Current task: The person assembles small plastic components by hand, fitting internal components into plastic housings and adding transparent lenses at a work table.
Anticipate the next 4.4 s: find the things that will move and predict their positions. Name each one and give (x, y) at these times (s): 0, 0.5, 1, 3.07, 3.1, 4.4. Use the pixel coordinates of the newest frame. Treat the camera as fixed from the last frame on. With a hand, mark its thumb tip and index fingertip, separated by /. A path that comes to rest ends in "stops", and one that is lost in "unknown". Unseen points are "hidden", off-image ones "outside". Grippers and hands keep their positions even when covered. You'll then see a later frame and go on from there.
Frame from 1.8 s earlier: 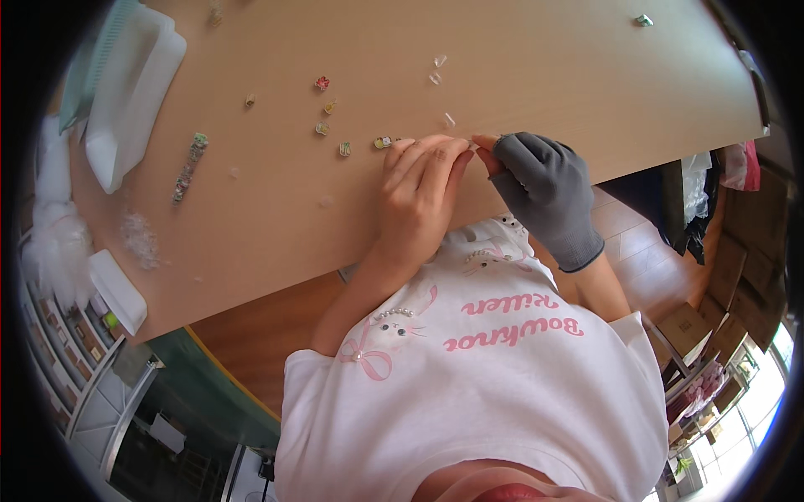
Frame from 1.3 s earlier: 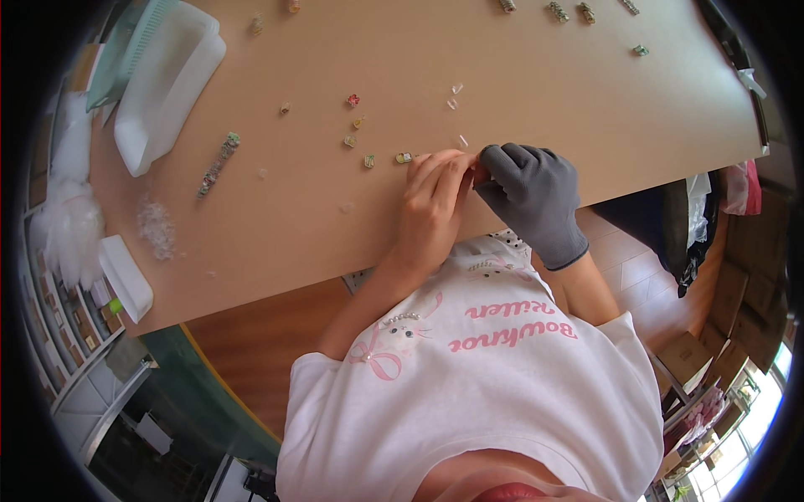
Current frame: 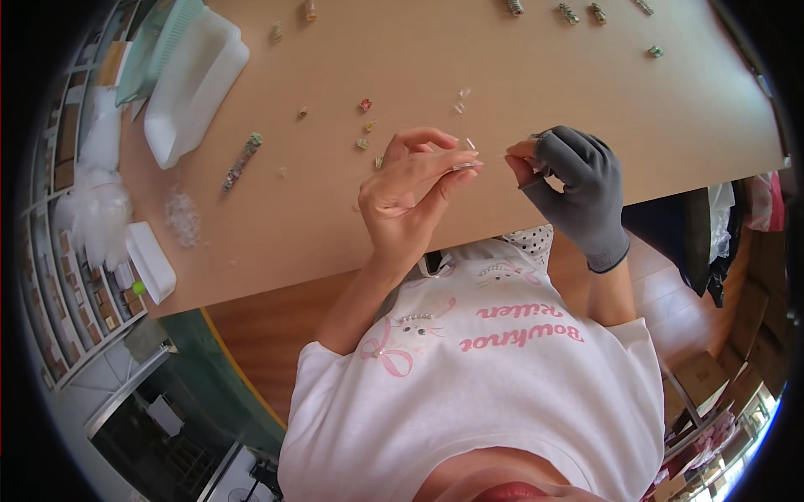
small silver-backed plastic charm: (466, 167) (477, 171) (473, 151) hidden hidden hidden
small red plastic charm: (364, 105) (364, 105) (364, 105) (378, 105) (381, 107) hidden
small white glue bottle with red label: (551, 179) (521, 163) (525, 149) hidden hidden hidden
left hand: (471, 178)/(473, 153) (462, 168)/(472, 154) (476, 166)/(476, 148) (383, 116)/(370, 107) (384, 115)/(371, 108) (403, 125)/(403, 109)
right hand: (511, 168)/(530, 165) (501, 174)/(500, 158) (498, 163)/(501, 147) (500, 92)/(478, 77) (502, 103)/(481, 88) (424, 127)/(429, 118)

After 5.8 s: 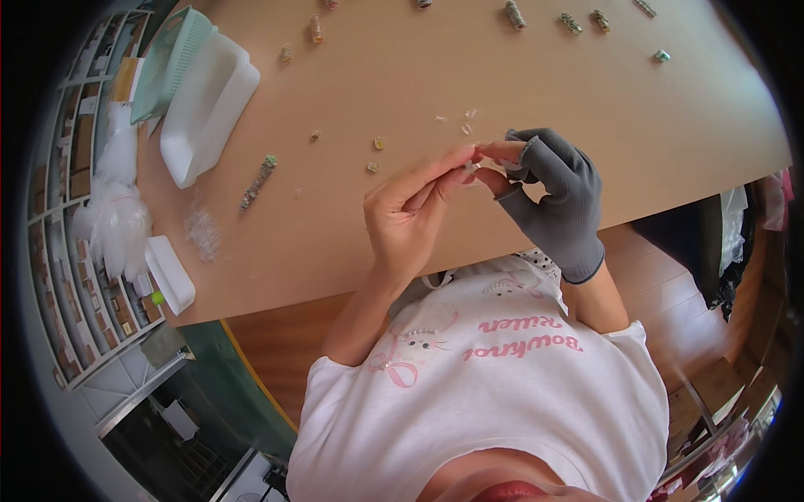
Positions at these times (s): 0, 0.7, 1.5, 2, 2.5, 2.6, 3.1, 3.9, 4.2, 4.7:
small red plastic charm: (471, 166) (505, 212) (515, 220) (518, 222) (513, 219) (513, 217) (515, 214) (513, 204) hidden hidden
small white glue bottle with red label: hidden (552, 208) (531, 224) (532, 229) (526, 223) (526, 220) (530, 213) hidden hidden hidden
left hand: (464, 177)/(465, 144) (501, 221)/(499, 208) (507, 230)/(504, 223) (508, 234)/(505, 224) (503, 229)/(501, 223) (501, 226)/(500, 222) (505, 223)/(499, 220) (501, 219)/(501, 208) (502, 219)/(505, 205) (491, 206)/(496, 176)
right hand: (490, 174)/(493, 158) (553, 203)/(557, 212) (531, 218)/(543, 236) (532, 225)/(547, 237) (533, 225)/(542, 228) (534, 223)/(541, 225) (533, 213)/(546, 226) (528, 219)/(525, 206) (524, 218)/(525, 208) (510, 215)/(508, 206)

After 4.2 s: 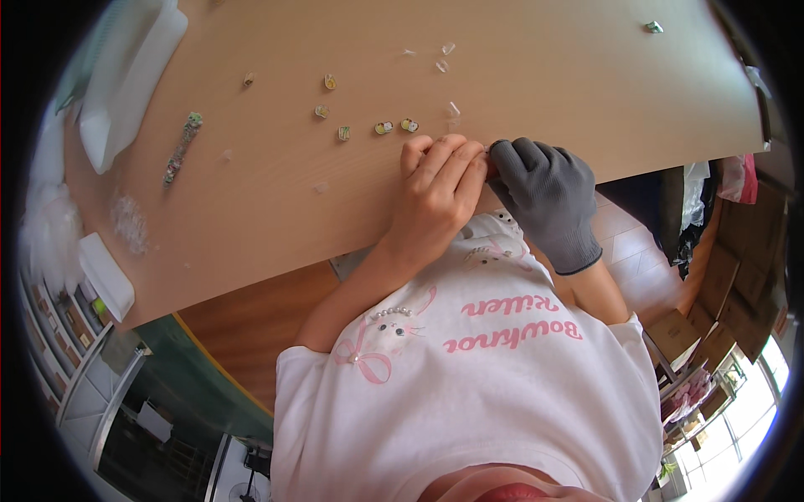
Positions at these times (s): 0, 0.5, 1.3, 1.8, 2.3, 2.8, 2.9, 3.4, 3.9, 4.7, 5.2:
small red plastic charm: hidden hidden hidden (465, 131) (489, 118) (540, 60) (545, 44) outside hidden hidden hidden
small yellow plastic charm: (329, 83) (329, 83) (329, 83) (329, 83) (329, 83) (329, 83) (329, 83) (329, 83) (329, 83) (341, 78) (360, 81)
left hand: (475, 171)/(479, 156) (462, 157)/(474, 123) (474, 163)/(482, 145) (482, 143)/(490, 135) (487, 122)/(492, 124) (542, 62)/(538, 72) (545, 41)/(544, 59) (470, 28)/(475, 41) (292, 91)/(293, 83) (351, 92)/(341, 79) (369, 108)/(366, 74)
right hand: (498, 171)/(502, 159) (486, 167)/(488, 158) (492, 170)/(490, 168) (515, 124)/(524, 120) (532, 126)/(537, 114) (559, 80)/(562, 61) (559, 56)/(566, 46) outside outside (449, 93)/(436, 82) (392, 97)/(400, 89)

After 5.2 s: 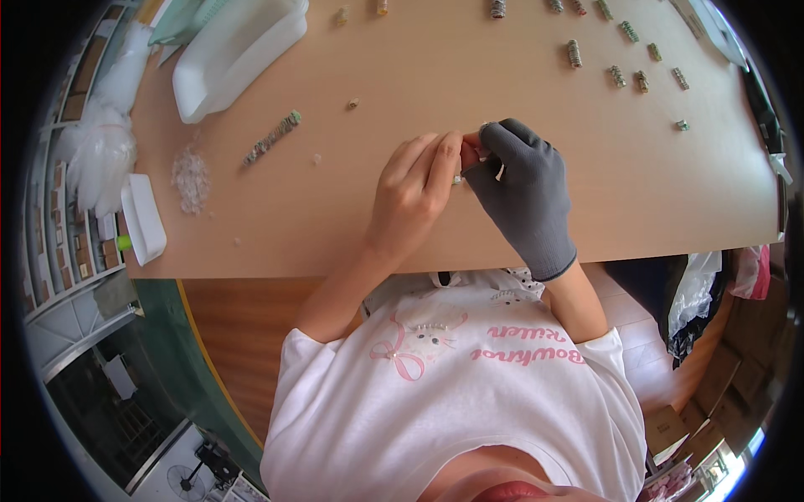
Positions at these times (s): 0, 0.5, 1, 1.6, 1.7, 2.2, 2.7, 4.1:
small yellow plastic charm: (448, 137) (469, 147) (500, 172) (531, 199) (531, 213) (525, 223) (528, 225) hidden
small white glue bottle with red label: hidden hidden hidden (581, 190) (579, 200) (548, 234) (541, 235) hidden
left hand: (445, 160)/(454, 133) (456, 150)/(450, 136) (493, 168)/(493, 152) (512, 204)/(521, 195) (512, 217)/(523, 208) (510, 234)/(517, 220) (517, 239)/(516, 229) (516, 216)/(521, 207)
right hand: (467, 156)/(475, 151) (484, 147)/(493, 143) (502, 171)/(511, 169) (574, 194)/(575, 186) (575, 205)/(577, 199) (549, 233)/(547, 252) (543, 233)/(547, 256) (533, 234)/(535, 217)

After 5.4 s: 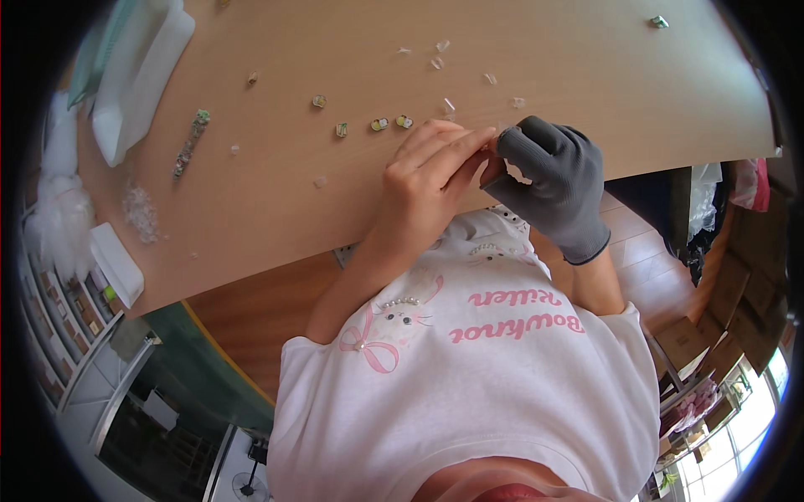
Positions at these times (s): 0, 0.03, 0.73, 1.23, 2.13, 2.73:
left hand: (476, 157)/(491, 130) (477, 157)/(491, 130) (461, 142)/(466, 113) (466, 154)/(473, 119) (289, 170)/(281, 161) (275, 80)/(262, 68)
right hand: (494, 170)/(507, 161) (495, 169)/(507, 160) (498, 142)/(511, 133) (504, 154)/(505, 138) outside (499, 96)/(480, 75)

